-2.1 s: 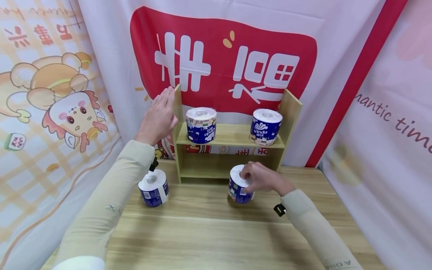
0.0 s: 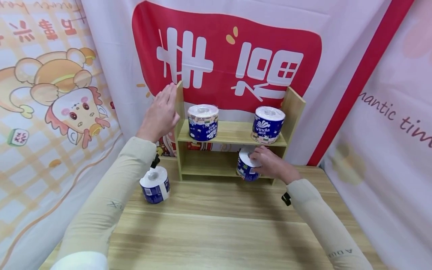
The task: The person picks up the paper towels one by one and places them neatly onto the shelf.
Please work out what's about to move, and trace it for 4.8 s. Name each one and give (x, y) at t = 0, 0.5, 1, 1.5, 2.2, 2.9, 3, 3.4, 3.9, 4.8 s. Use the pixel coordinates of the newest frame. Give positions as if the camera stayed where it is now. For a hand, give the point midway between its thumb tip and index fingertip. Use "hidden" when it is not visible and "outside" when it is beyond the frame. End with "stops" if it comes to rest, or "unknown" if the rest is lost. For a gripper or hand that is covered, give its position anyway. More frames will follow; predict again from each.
right hand: (248, 167) (247, 166) (247, 165) (247, 162) (246, 161) (247, 160) (248, 161) (251, 165) (256, 163) (281, 133)

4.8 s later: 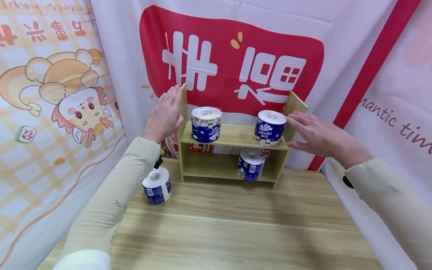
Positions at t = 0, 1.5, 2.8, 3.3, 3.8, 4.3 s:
left hand: (179, 102) (180, 101) (171, 113) (163, 136) (161, 161) (154, 181)
right hand: (283, 135) (289, 116) stops

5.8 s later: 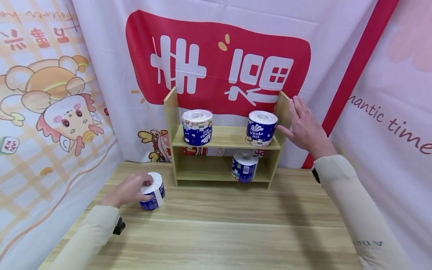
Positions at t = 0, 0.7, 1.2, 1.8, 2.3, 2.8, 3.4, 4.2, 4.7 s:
blue-wrapped toilet paper roll: (151, 191) (152, 191) (155, 195) (165, 194) (178, 189) (193, 184) (204, 177) (211, 170) (211, 166)
left hand: (150, 191) (151, 191) (153, 194) (162, 194) (176, 189) (192, 184) (202, 177) (209, 170) (210, 167)

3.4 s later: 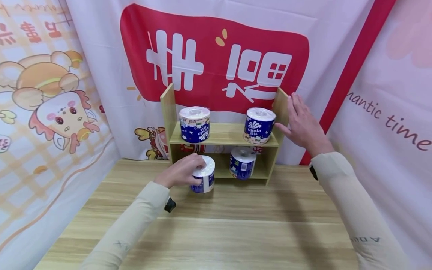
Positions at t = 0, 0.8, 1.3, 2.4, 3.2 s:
blue-wrapped toilet paper roll: (202, 175) (208, 167) (209, 164) stops
left hand: (200, 175) (207, 168) (208, 165) (206, 161) (204, 158)

